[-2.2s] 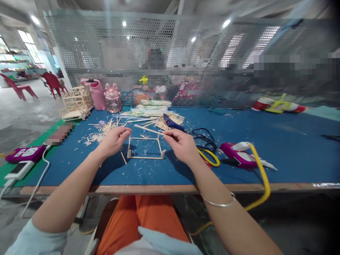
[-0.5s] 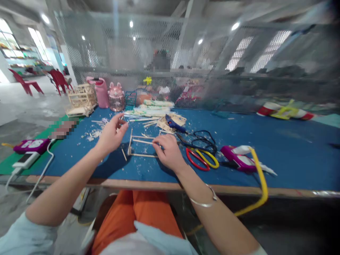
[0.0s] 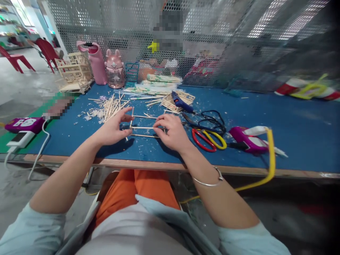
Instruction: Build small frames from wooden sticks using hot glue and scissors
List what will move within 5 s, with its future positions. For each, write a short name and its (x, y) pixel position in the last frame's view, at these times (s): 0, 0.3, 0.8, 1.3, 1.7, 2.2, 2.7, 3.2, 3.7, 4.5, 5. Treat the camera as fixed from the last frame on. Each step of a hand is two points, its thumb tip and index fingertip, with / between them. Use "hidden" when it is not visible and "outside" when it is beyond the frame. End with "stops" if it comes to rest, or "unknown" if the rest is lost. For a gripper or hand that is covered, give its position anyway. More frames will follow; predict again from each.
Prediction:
wooden stick frame: (146, 125) (146, 125) (146, 125) (148, 126) (149, 125) (149, 123) (150, 121) (153, 119) stops
wooden stick: (144, 128) (145, 130) (149, 130) (149, 130) (149, 130) (148, 128) (149, 120) (151, 118) stops
left hand: (132, 130)/(133, 108) (133, 131)/(136, 112) (135, 129)/(135, 115) (135, 129)/(136, 117) (135, 130)/(135, 117) (134, 130)/(135, 116) (135, 125)/(130, 111) (136, 122)/(130, 109) (135, 118)/(129, 107) stops
right hand: (155, 128)/(153, 130) (153, 130)/(152, 132) (169, 124)/(162, 120) (164, 133)/(163, 134) (163, 134)/(162, 135) (163, 133)/(162, 133) (165, 127)/(165, 116) (169, 120)/(172, 111) (169, 120)/(172, 110) (170, 121)/(172, 109) (172, 115)/(168, 119)

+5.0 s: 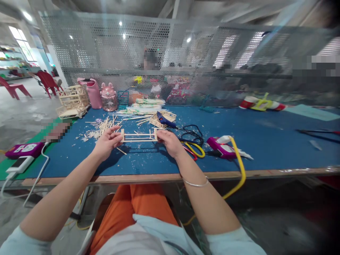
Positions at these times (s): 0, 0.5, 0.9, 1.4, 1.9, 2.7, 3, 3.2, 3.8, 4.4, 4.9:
wooden stick frame: (139, 136) (138, 137) (136, 137) (137, 141) stops
wooden stick: (139, 135) (139, 136) (139, 137) (139, 144) (137, 144) (137, 145) (139, 147) stops
left hand: (125, 137)/(120, 128) (126, 138)/(121, 128) (126, 141)/(123, 130) (126, 145)/(125, 134) (126, 146)/(126, 135) (128, 147)/(127, 135) (128, 146)/(127, 136) (128, 147)/(127, 137) (128, 146)/(127, 137) (128, 146)/(129, 139) (128, 147)/(130, 141)
right hand: (155, 132)/(153, 135) (153, 135)/(154, 138) (151, 137)/(154, 139) (158, 142)/(151, 136) (143, 143)/(141, 145) (142, 145)/(140, 148) (149, 138)/(146, 134) (151, 153)/(149, 148) (151, 150)/(150, 151) (149, 148)/(147, 149) (147, 147)/(147, 148)

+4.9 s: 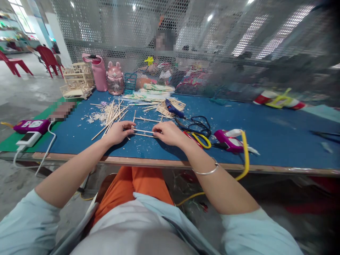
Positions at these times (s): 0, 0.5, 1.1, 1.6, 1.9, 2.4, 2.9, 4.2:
wooden stick frame: (147, 127) (147, 127) (147, 126) (146, 126) (151, 121) (150, 117) (150, 117) (156, 121)
wooden stick: (146, 132) (147, 133) (146, 130) (146, 131) (149, 122) (147, 124) (148, 125) (149, 138)
left hand: (134, 132)/(136, 127) (134, 131)/(135, 127) (134, 131)/(135, 128) (134, 131)/(134, 126) (135, 118)/(134, 112) (134, 117)/(129, 113) (133, 114)/(129, 111) (130, 143)/(134, 146)
right hand: (154, 133)/(153, 135) (160, 136)/(156, 123) (160, 133)/(160, 134) (160, 135)/(160, 134) (164, 125)/(165, 126) (163, 120)/(164, 122) (164, 120)/(165, 123) (170, 139)/(163, 140)

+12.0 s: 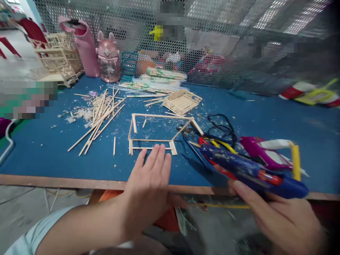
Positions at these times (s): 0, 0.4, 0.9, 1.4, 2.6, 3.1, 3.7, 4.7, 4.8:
wooden stick: (150, 148) (161, 149) (156, 171) (140, 177) (140, 176) (142, 178) (146, 180) (142, 179) (143, 177)
blue hot glue gun: (247, 170) (232, 167) (224, 164) (211, 158) (208, 157) (214, 152) (165, 151) outside (334, 99)
left hand: (187, 194)/(171, 156) (155, 149)/(157, 147) (141, 164)/(149, 166) (125, 173)/(135, 170) (125, 172)/(135, 170) (128, 173)/(137, 172) (130, 173)/(140, 175) (128, 172)/(138, 172) (128, 173)/(138, 172)
right hand: (230, 179)/(224, 176) (227, 178)/(218, 170) (224, 173)/(220, 168) (213, 167)/(217, 169) (213, 165)/(229, 178) (206, 160)/(198, 154) (167, 159)/(162, 148) (296, 132)/(282, 131) (286, 112)/(264, 121)

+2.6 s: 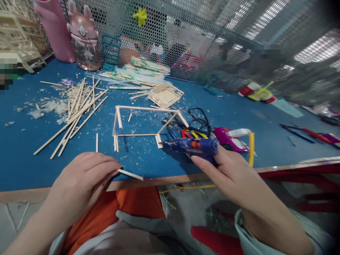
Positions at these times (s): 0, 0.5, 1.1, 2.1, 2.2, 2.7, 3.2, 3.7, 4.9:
wooden stick: (126, 173) (128, 174) (131, 176) (128, 175) (130, 173) (131, 168) (148, 171) (136, 145) (135, 144)
blue hot glue gun: (191, 147) (197, 142) (152, 144) (308, 107) (288, 91) (171, 99) (175, 98) stops
left hand: (109, 171)/(121, 168) (112, 172)/(122, 169) (115, 171)/(126, 172) (113, 170)/(124, 169) (113, 171)/(124, 169) (109, 168)/(124, 163) (136, 180)/(145, 179) (97, 148)/(102, 143) (107, 153)/(118, 144)
right hand: (195, 154)/(207, 164) (190, 150)/(182, 145) (153, 152)/(148, 141) (260, 121)/(250, 120) (252, 103)/(235, 111) (174, 98)/(172, 92) (165, 177)/(153, 174) (155, 145)/(149, 146) (153, 143)/(146, 141)

